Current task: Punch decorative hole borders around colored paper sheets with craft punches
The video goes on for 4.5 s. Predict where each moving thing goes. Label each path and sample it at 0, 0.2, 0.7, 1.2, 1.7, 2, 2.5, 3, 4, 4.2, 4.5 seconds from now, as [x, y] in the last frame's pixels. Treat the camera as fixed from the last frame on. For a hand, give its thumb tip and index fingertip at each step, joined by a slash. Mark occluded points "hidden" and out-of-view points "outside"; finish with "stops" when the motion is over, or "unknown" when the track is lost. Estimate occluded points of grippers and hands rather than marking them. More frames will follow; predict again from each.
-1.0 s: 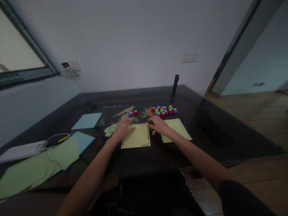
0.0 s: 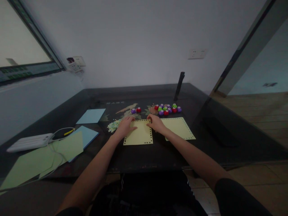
yellow paper sheet with punched border: [140, 133] [139, 133] [140, 122] [148, 120] [164, 112] [165, 110] [166, 109] [167, 107] [169, 106] [167, 107] [164, 110]
red craft punch: [139, 110] [139, 110] [139, 110] [139, 110] [139, 110] [139, 110] [140, 110] [144, 112] [157, 124] stops
left hand: [136, 127]/[135, 121] [134, 124]/[134, 119] [134, 117]/[134, 116] [139, 122]/[140, 125] [138, 119]/[139, 121] [137, 111]/[139, 108] [139, 112]/[140, 109] [149, 115]/[147, 111] [159, 126]/[158, 122] [160, 126]/[158, 122] [160, 126]/[158, 124]
right hand: [148, 125]/[147, 120] [147, 122]/[148, 121] [149, 118]/[150, 120] [154, 128]/[153, 129] [166, 121]/[165, 122] [167, 120]/[166, 120] [166, 121]/[166, 120] [166, 121]/[166, 119] [165, 120]/[167, 121] [165, 121]/[166, 123] [163, 123]/[164, 123]

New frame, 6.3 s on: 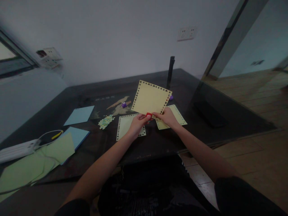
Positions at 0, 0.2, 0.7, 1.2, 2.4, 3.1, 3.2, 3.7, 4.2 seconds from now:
right hand: [153, 113]/[152, 112] [153, 113]/[152, 113] [152, 114]/[152, 112] [152, 114]/[152, 110] [148, 118]/[147, 109] [150, 111]/[149, 108] [151, 111]/[150, 108] stops

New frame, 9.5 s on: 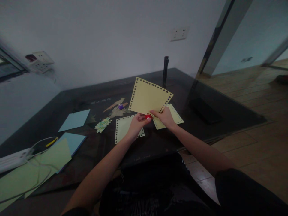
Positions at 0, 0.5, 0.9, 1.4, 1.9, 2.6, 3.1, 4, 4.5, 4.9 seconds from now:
yellow paper sheet with punched border: [149, 97] [152, 94] [155, 93] [157, 90] [179, 86] [177, 92] [161, 105] [165, 115] stops
red craft punch: [148, 117] [147, 118] [144, 116] [141, 117] [146, 105] [144, 100] stops
left hand: [151, 119]/[148, 115] [151, 122]/[147, 115] [144, 122]/[148, 112] [141, 122]/[145, 115] [149, 107]/[148, 106] [144, 100]/[144, 100] [148, 110]/[148, 111] [154, 119]/[156, 119] [154, 121]/[156, 121] [151, 117]/[153, 115]
right hand: [151, 111]/[151, 108] [152, 109]/[152, 106] [153, 107]/[154, 106] [155, 106]/[156, 104] [177, 99]/[177, 97] [177, 102]/[176, 101] [167, 110]/[165, 110] [176, 111]/[173, 105] [175, 112]/[173, 108] [174, 110]/[173, 109]

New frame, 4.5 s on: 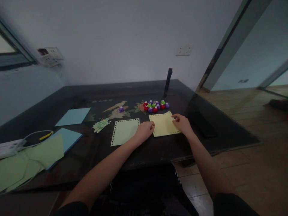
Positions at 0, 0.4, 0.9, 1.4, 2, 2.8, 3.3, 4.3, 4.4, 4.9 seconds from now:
pale green paper sheet with punched border: [125, 132] [125, 132] [125, 132] [126, 132] [123, 125] [98, 100] [99, 100] [125, 101] [127, 103] [129, 105]
purple craft punch: [122, 109] [122, 109] [122, 109] [122, 109] [122, 109] [122, 109] [122, 108] [145, 115] stops
left hand: [153, 127]/[154, 127] [151, 123]/[153, 121] [117, 120]/[119, 118] [120, 127]/[122, 119] [118, 119]/[121, 117] [106, 109]/[107, 108] [109, 110]/[110, 108] [131, 115]/[132, 114] [132, 116]/[133, 116] [134, 119]/[134, 121]
right hand: [174, 121]/[172, 117] [174, 119]/[172, 118] [144, 117]/[142, 115] [137, 124]/[136, 119] [135, 114]/[137, 113] [129, 106]/[129, 106] [118, 111]/[124, 108] [147, 115]/[146, 112] [146, 115]/[146, 112] [146, 118]/[146, 114]

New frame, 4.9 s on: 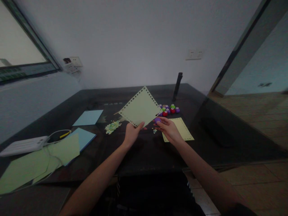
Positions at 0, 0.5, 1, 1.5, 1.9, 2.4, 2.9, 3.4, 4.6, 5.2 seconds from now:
pale green paper sheet with punched border: [141, 109] [142, 109] [143, 109] [146, 111] [146, 112] [146, 112] [146, 112] [146, 112] [147, 112] [149, 113]
left hand: [145, 123]/[145, 125] [145, 124]/[145, 125] [145, 124]/[145, 125] [147, 126]/[147, 130] [147, 126]/[146, 130] [147, 127]/[146, 130] stops
right hand: [157, 122]/[157, 118] [157, 122]/[158, 119] [156, 123]/[157, 119] [156, 122]/[159, 121] [156, 122]/[158, 122] [156, 123]/[157, 122] [156, 122]/[157, 122] [156, 123]/[158, 123] [156, 122]/[158, 124] [156, 122]/[160, 125]

